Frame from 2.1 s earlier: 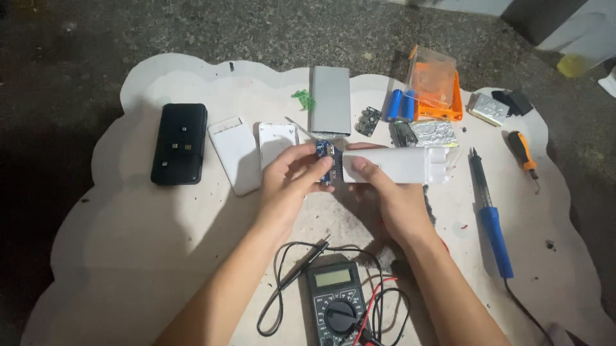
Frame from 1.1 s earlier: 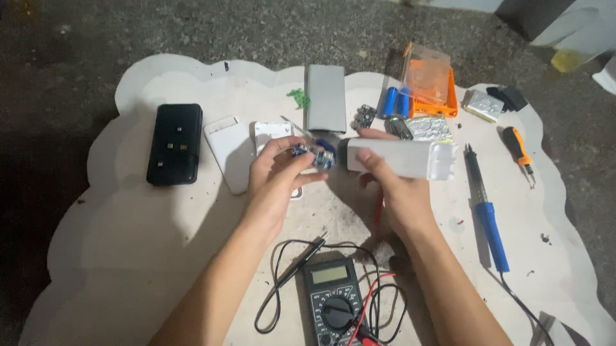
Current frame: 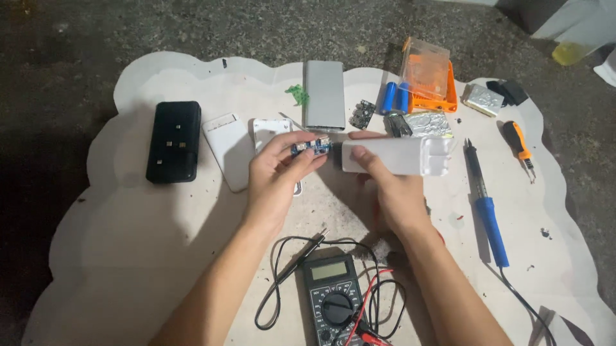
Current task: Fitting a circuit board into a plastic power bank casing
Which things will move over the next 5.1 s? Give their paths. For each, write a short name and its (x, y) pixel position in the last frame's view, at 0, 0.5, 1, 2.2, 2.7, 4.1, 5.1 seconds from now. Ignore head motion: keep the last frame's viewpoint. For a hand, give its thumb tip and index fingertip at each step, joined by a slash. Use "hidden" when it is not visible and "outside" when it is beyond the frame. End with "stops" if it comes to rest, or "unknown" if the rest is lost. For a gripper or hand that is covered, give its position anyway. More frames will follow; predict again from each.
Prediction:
small blue circuit board: (311, 147) (318, 147) (316, 145) (318, 146) (308, 154) (260, 118) (260, 118)
long white plastic casing with dark tip: (394, 156) (374, 166) (362, 174) (387, 152) (366, 169) (384, 158) (393, 158)
white power bank shell tray: (275, 150) (275, 150) (275, 150) (275, 150) (275, 150) (283, 167) (319, 175)
left hand: (311, 152)/(311, 132) (312, 149)/(326, 129) (294, 137)/(319, 127) (311, 150)/(315, 140) (298, 139)/(318, 132) (283, 151)/(260, 135) (321, 146)/(332, 120)
right hand: (352, 149)/(353, 138) (339, 162)/(338, 141) (322, 178)/(329, 149) (355, 147)/(355, 142) (320, 176)/(330, 152) (342, 156)/(360, 143) (359, 154)/(374, 126)

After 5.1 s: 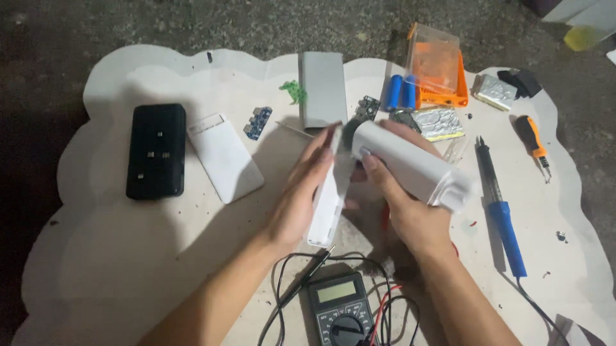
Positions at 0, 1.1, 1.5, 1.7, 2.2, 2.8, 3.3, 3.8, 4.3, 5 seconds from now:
long white plastic casing with dark tip: (408, 164) (381, 178) (380, 175) (386, 174) (383, 174) (396, 169) (416, 162) (359, 193) (407, 161) (364, 195)
white power bank shell tray: (329, 190) (324, 191) (319, 190) (317, 190) (315, 195) (324, 193) (324, 187) (310, 171) (330, 180) (300, 157)
left hand: (328, 154)/(337, 121) (326, 147)/(344, 137) (324, 145)/(343, 138) (325, 140)/(339, 131) (328, 145)/(343, 142) (331, 162)/(337, 142) (333, 158)/(340, 130) (295, 130)/(312, 106) (342, 138)/(347, 123) (270, 127)/(322, 127)
right hand: (370, 161)/(386, 128) (350, 170)/(357, 140) (351, 169)/(356, 143) (352, 171)/(364, 145) (345, 167)/(356, 140) (354, 166)/(369, 151) (381, 156)/(386, 135) (322, 199)/(319, 178) (372, 158)/(375, 131) (331, 200)/(332, 180)

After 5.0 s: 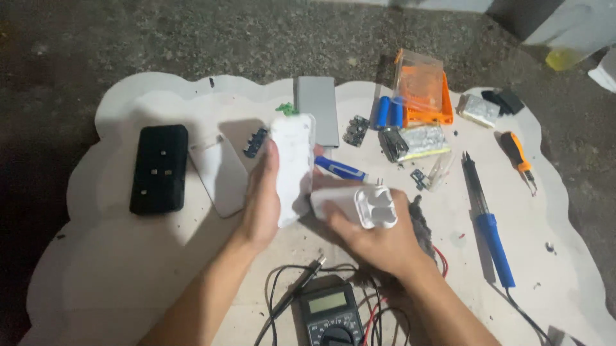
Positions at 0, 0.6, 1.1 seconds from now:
long white plastic casing with dark tip: (353, 205) (340, 207) (356, 203)
white power bank shell tray: (293, 170) (287, 164) (310, 174)
left hand: (262, 142)/(313, 141) (257, 140)/(313, 145) (300, 151)/(334, 144)
right hand: (322, 210)/(322, 191) (313, 204)/(316, 173) (316, 203)/(319, 178)

